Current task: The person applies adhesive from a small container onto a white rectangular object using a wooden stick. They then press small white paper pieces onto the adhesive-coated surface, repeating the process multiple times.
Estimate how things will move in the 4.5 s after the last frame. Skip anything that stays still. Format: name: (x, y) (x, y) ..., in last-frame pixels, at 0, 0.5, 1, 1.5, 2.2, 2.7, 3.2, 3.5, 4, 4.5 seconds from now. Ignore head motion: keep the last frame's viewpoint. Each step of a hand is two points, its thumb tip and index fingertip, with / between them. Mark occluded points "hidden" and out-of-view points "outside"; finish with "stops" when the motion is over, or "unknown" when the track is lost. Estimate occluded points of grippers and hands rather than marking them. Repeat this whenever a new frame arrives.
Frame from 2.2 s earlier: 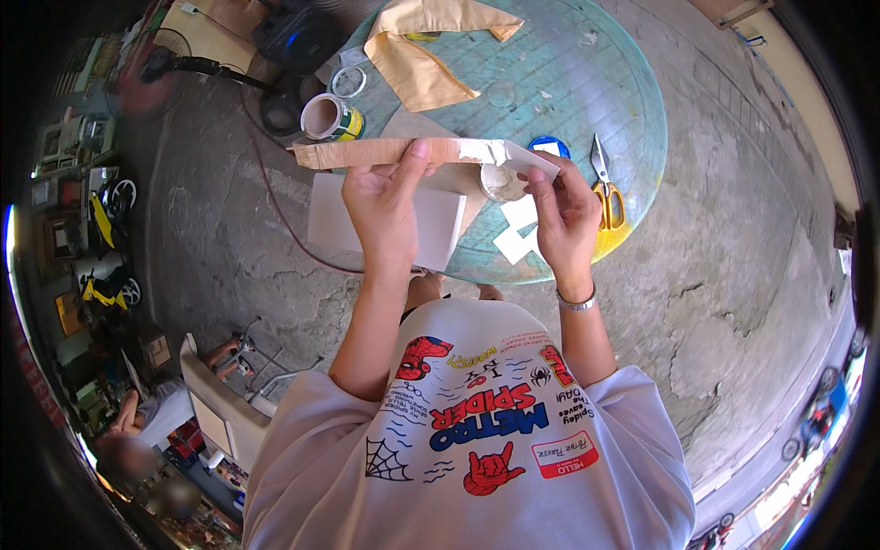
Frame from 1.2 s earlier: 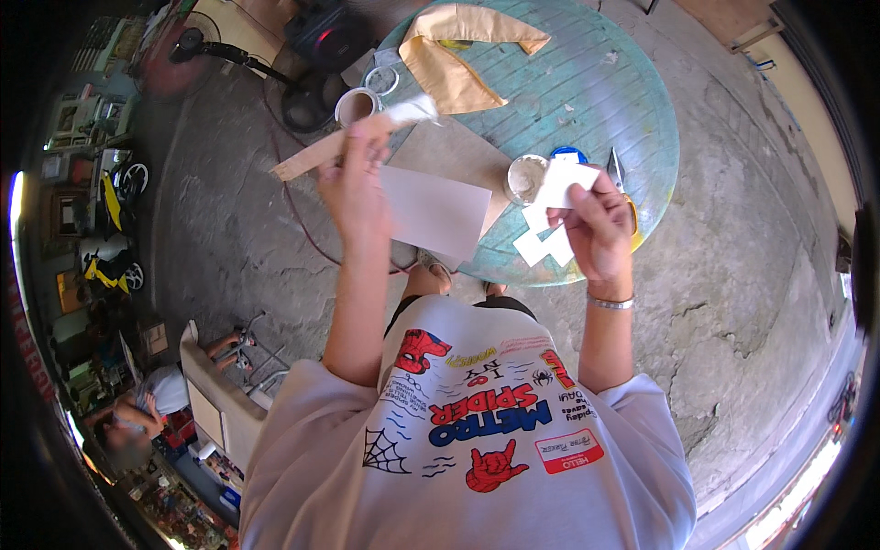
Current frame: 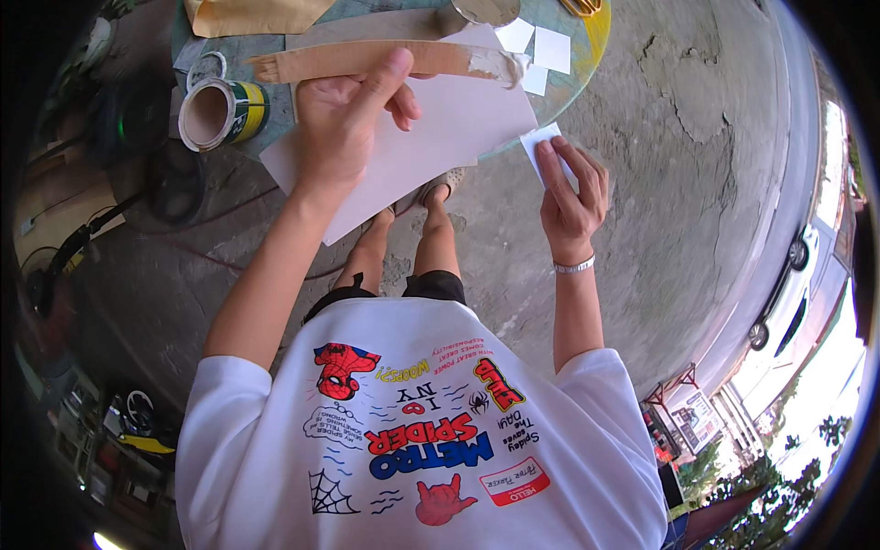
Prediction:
small white paper card: (546, 151) (545, 165) (532, 142) (517, 161) (482, 169) (543, 166) (496, 167) (539, 143) (533, 133) (545, 145)
left hand: (400, 53)/(412, 68) (372, 57)/(390, 65) (378, 57)/(401, 70) (374, 57)/(394, 69) (383, 59)/(405, 75) (382, 55)/(405, 68) (389, 56)/(410, 76) (392, 62)/(412, 76) stops
right hand: (550, 165)/(541, 144) (557, 170)/(545, 147) (538, 175)/(526, 136) (519, 176)/(508, 148) (508, 199)/(495, 163) (547, 179)/(537, 149) (519, 197)/(502, 159) (544, 168)/(529, 134) (548, 163)/(533, 125) (549, 167)/(533, 133)

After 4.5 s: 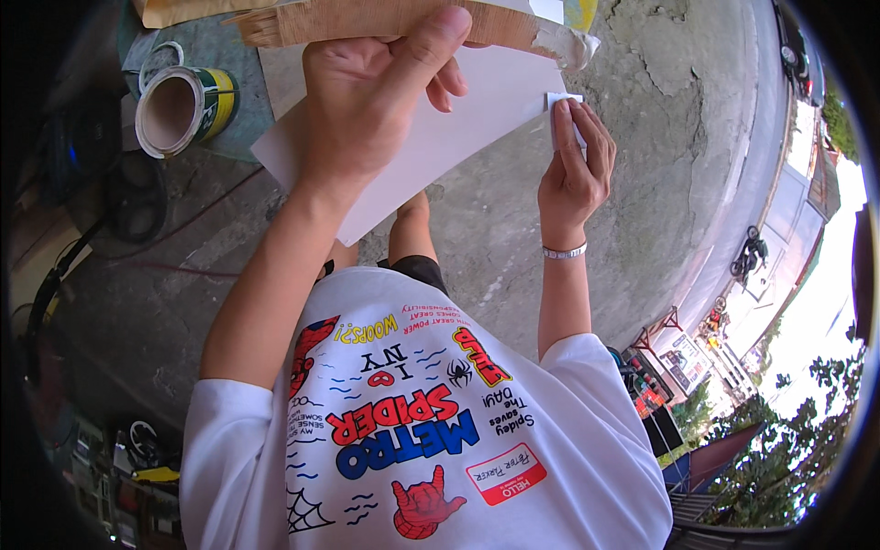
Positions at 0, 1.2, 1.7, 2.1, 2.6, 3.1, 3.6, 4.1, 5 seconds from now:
flat wooden stick with paste on its tip: (419, 15) (417, 22) (419, 21) (432, 21) (503, 25) (504, 27) (504, 22) (512, 40) (527, 58)
small white paper card: (565, 115) (532, 146) (497, 137) (512, 148) (485, 137) (499, 162) (448, 154) (471, 173) (443, 185)
left hand: (445, 24)/(454, 48) (458, 28)/(467, 61) (464, 22)/(473, 48) (467, 24)/(477, 50) (468, 22)/(477, 47) (469, 22)/(479, 50) (472, 24)/(475, 44) (481, 31)/(483, 57) (500, 40)/(496, 64)
right hand: (566, 137)/(555, 104) (543, 162)/(528, 131) (519, 178)/(502, 140) (519, 169)/(502, 141) (504, 182)/(490, 142) (517, 174)/(500, 145) (473, 192)/(450, 163) (490, 188)/(473, 161) (456, 210)/(438, 181)

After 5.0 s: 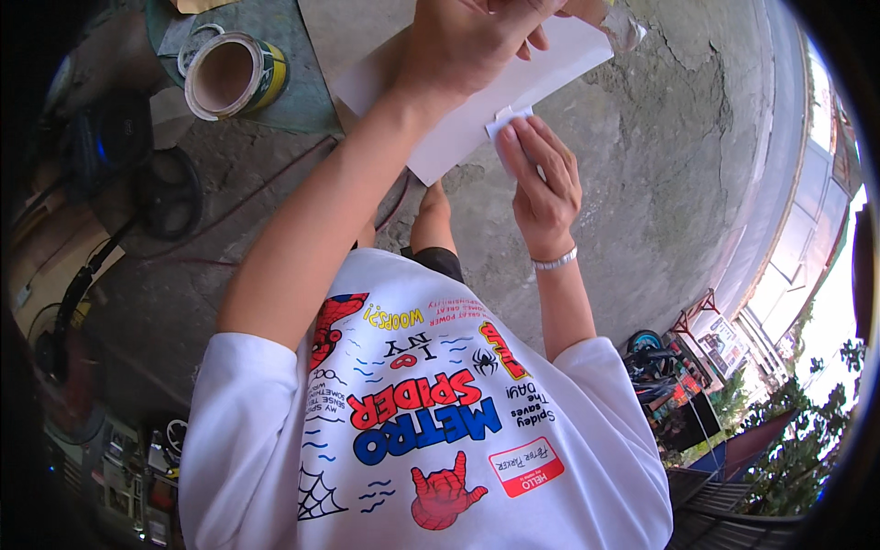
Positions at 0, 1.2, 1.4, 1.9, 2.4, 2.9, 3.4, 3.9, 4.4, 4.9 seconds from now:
flat wooden stick with paste on its tip: (584, 8) (588, 20) (586, 15) (584, 14) (576, 14) (579, 17) (581, 19) (576, 15) (575, 15) (562, 25)
small white paper card: (510, 132) (525, 93) (478, 129) (488, 158) (440, 162) (494, 171) (414, 200) (473, 168) (408, 208) (464, 185)
left hand: outside/(557, 15) outside/(558, 12) outside/(560, 12) outside/(562, 14) outside/(556, 12) outside/(558, 16) outside/(556, 17) outside/(553, 19) outside/(553, 13) (547, 2)/(540, 22)
right hand: (522, 158)/(508, 125) (545, 141)/(533, 100) (494, 172)/(482, 134) (503, 175)/(487, 145) (463, 197)/(446, 163) (501, 183)/(482, 148) (440, 225)/(429, 195) (484, 193)/(466, 158) (434, 231)/(419, 200) (473, 214)/(457, 181)

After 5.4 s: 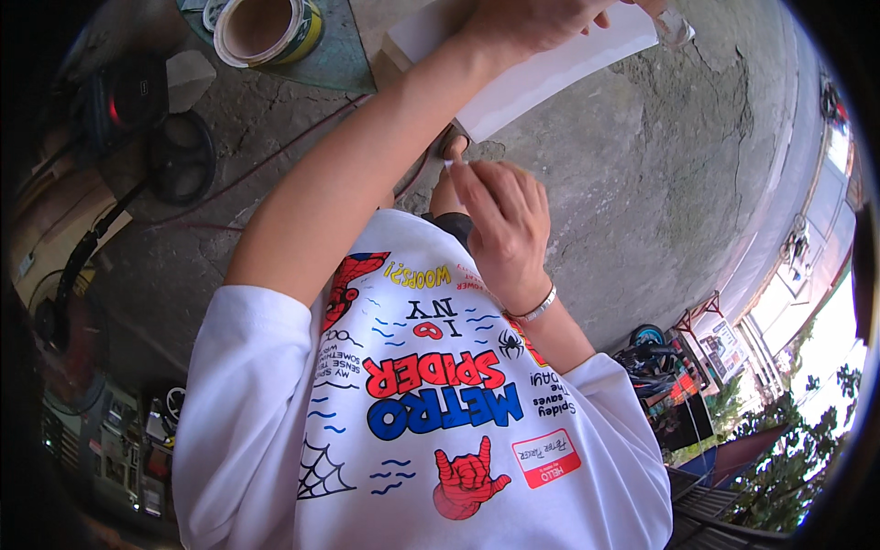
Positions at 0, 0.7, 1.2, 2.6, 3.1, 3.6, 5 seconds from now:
flat wooden stick with paste on its tip: (653, 7) (684, 29) (657, 6) outside outside outside outside
small white paper card: (450, 165) (536, 99) (549, 172) (712, 69) (679, 55) (675, 50) (624, 53)
left hand: outside/(626, 0) outside/(648, 6) outside/(629, 2) outside outside outside outside
right hand: (477, 202)/(468, 167) (550, 150)/(546, 108) (565, 185)/(562, 155) (704, 69)/(700, 50) (681, 79)/(687, 47) (679, 81)/(681, 49) (645, 98)/(641, 57)

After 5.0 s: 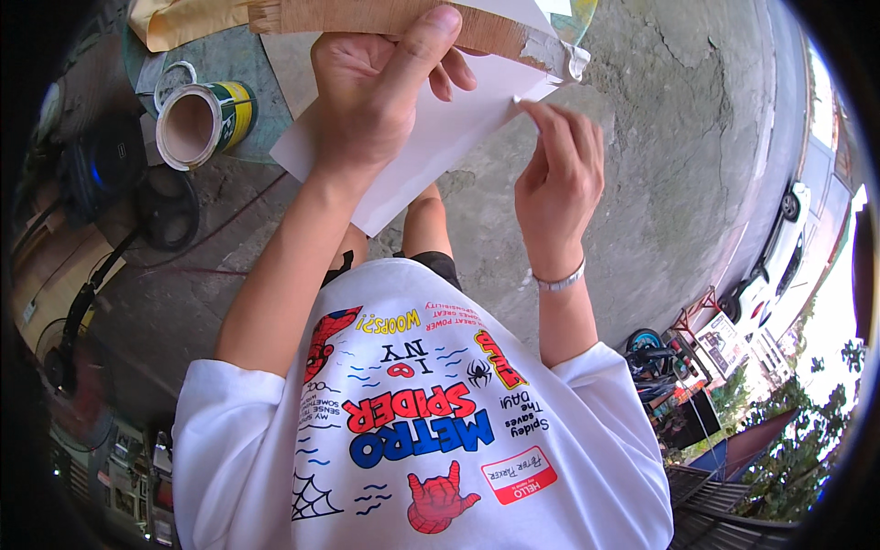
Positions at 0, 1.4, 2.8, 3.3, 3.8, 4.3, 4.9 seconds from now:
flat wooden stick with paste on its tip: (424, 18) (421, 15) (502, 15) (507, 13) (510, 9) (515, 3) (522, 0)
small white paper card: (520, 103) (539, 137) (467, 137) (499, 147) (438, 158) (498, 148) (437, 177)
left hand: (429, 21)/(454, 35) (454, 22)/(473, 45) (484, 7)/(496, 27) (483, 2)/(494, 25) outside/(501, 19) outside/(500, 12) outside/(508, 8)
right hand: (551, 147)/(536, 105) (554, 148)/(538, 114) (496, 182)/(478, 144) (515, 165)/(494, 129) (468, 190)/(446, 159) (511, 169)/(488, 128) (448, 203)/(424, 171)

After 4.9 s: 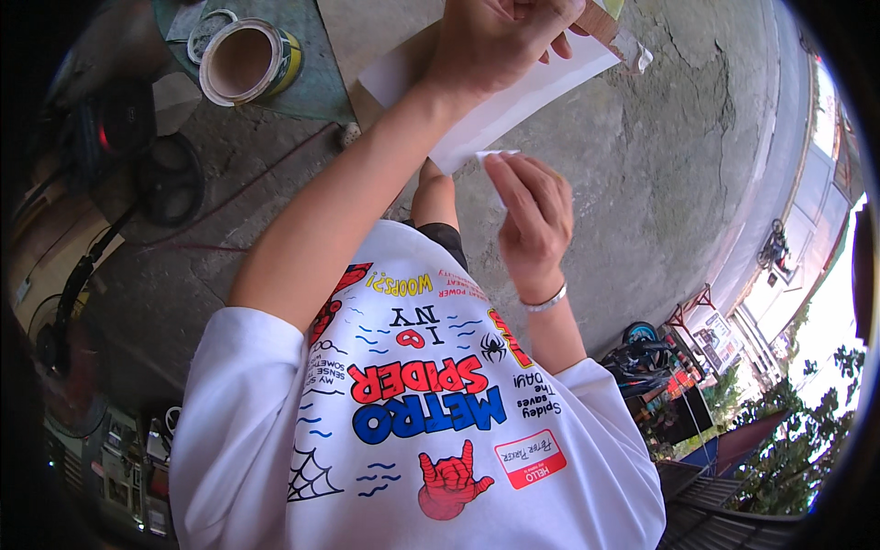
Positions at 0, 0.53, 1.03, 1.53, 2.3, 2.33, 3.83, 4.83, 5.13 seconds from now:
flat wooden stick with paste on its tip: (594, 19) (597, 17) (584, 44) (555, 123) (509, 70) (512, 70) (187, 242) (304, 459) (286, 409)
small white paper card: (496, 159) (525, 102) (464, 196) (458, 208) (456, 257) (446, 252) (636, 196) (265, 436) (252, 387)
left hand: (581, 4)/(579, 22) outside/(584, 13) (569, 26)/(568, 43) (540, 102)/(541, 115) (546, 86)/(545, 92) (547, 88)/(545, 94) (192, 245)/(202, 192) (307, 457)/(278, 428) (280, 423)/(265, 390)
right hand: (502, 184)/(490, 153) (540, 151)/(529, 111) (464, 225)/(448, 198) (473, 243)/(461, 218) (471, 278)/(459, 264) (463, 277)/(448, 264) (626, 217)/(620, 194) (711, 118)/(669, 116) (567, 113)/(494, 101)

